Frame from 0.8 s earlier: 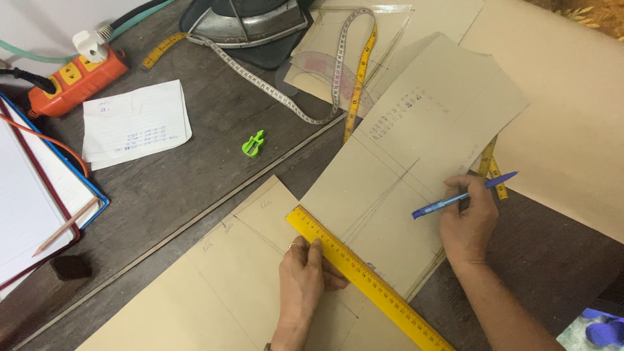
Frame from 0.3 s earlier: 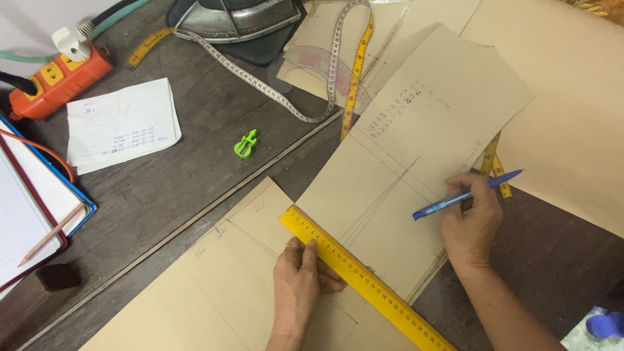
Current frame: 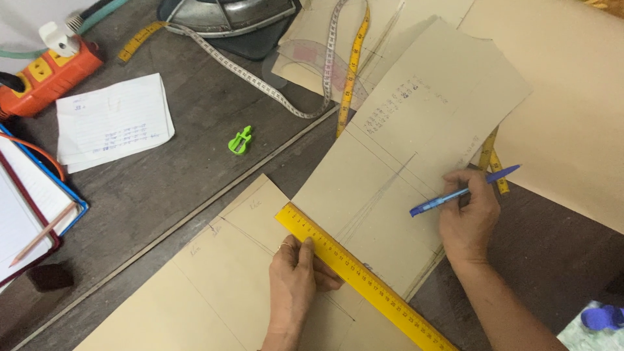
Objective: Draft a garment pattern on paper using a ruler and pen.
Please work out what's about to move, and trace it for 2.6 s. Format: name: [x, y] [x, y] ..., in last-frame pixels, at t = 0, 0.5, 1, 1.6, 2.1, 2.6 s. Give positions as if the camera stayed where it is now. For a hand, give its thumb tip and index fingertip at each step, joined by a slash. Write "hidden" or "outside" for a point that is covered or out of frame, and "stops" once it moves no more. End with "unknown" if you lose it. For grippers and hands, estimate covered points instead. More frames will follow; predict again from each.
yellow ruler: [364, 279] [363, 278] [361, 279] [348, 277] [327, 266] [316, 251]
blue pen: [464, 190] [462, 189] [462, 190] [465, 192] [580, 139] [382, 214]
cut paper bodice pattern with handwritten notes: [413, 153] [413, 153] [413, 153] [410, 159] [511, 95] [472, 104]
left hand: [306, 239]/[314, 253] [305, 236]/[310, 254] [305, 237]/[309, 255] [304, 241]/[309, 255] [278, 224]/[286, 232] [275, 215]/[280, 229]
right hand: [452, 186]/[448, 179] [451, 184]/[445, 177] [450, 183]/[445, 178] [452, 185]/[449, 180] [561, 123]/[565, 115] [358, 204]/[335, 201]

